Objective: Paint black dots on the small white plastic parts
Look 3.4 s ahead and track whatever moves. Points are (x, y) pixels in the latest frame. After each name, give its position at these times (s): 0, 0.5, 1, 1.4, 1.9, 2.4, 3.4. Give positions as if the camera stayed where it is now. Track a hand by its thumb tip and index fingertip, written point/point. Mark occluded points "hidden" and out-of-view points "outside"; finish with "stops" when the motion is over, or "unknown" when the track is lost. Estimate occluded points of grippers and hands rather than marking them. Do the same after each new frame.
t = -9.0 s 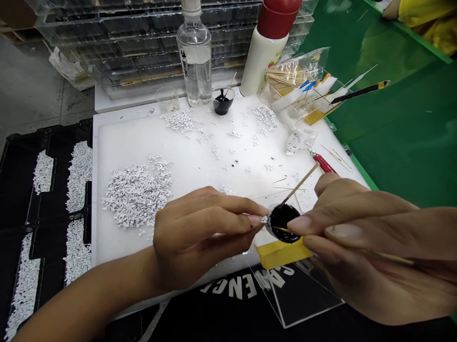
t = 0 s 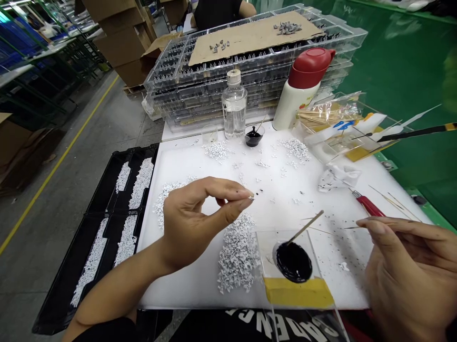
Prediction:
thin wooden paint applicator: (389, 231) (381, 256) (366, 306) (350, 300) (347, 299) (321, 281) (309, 273)
small white plastic part: (252, 198) (259, 227) (264, 241) (265, 242) (267, 248) stops
left hand: (249, 202)/(250, 200) (255, 230)/(257, 231) (257, 241)/(260, 239) (258, 245)/(259, 243) (261, 251)/(261, 252) (264, 254)/(266, 253) (264, 255)/(263, 256)

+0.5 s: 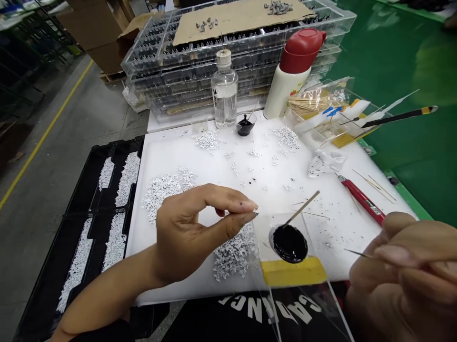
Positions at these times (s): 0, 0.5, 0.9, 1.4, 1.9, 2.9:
thin wooden paint applicator: (370, 230) (362, 278) (348, 273) (344, 273) (323, 258) (311, 251)
small white plastic part: (256, 212) (260, 226) (261, 227) (263, 232) stops
left hand: (252, 215)/(255, 215) (253, 227)/(257, 224) (254, 230)/(256, 228) (257, 236)/(258, 236) (261, 239)/(263, 237) (261, 240)/(260, 240)

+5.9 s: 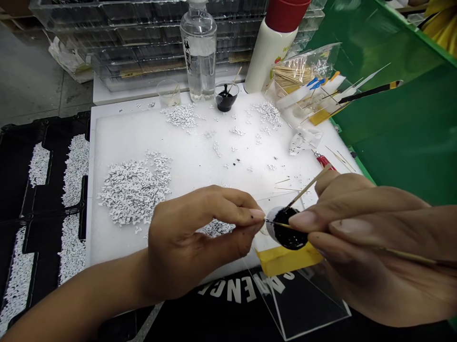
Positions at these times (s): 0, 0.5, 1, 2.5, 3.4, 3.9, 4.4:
small white plastic part: (264, 219) (265, 219) (274, 221) hidden hidden hidden hidden
left hand: (265, 230)/(265, 232) (256, 230)/(262, 229) (272, 233)/(277, 234) unknown

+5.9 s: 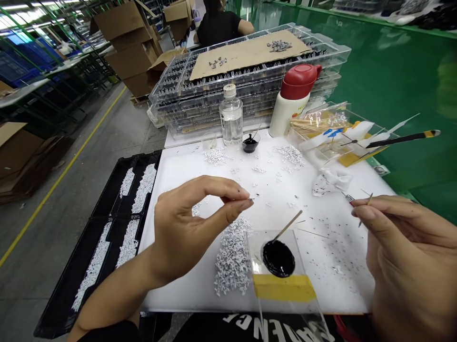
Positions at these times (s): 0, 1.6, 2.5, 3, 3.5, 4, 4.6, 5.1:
short wooden toothpick: (366, 209) hidden (348, 206) (346, 209) (347, 208) (345, 209) (343, 209) (339, 205)
small white plastic part: hidden hidden hidden hidden (245, 180) (258, 209) (258, 216) (260, 222)
left hand: (248, 203)/(251, 200) (190, 185)/(193, 189) (234, 170)/(230, 165) (241, 184)/(238, 178) (242, 181)/(241, 183) (248, 211)/(254, 213) (250, 215)/(254, 217) (251, 219)/(257, 220)

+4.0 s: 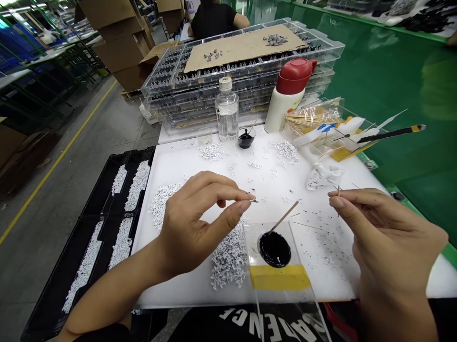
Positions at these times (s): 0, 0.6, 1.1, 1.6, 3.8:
small white plastic part: (255, 200) (255, 207) (257, 212) (210, 222) (262, 304)
left hand: (245, 202)/(251, 204) (247, 206)/(251, 208) (248, 211)/(254, 211) (208, 211)/(214, 217) (254, 294)/(254, 307)
right hand: (327, 198)/(334, 195) (325, 197)/(332, 195) (324, 198)/(330, 196) (312, 240)/(304, 238) unknown

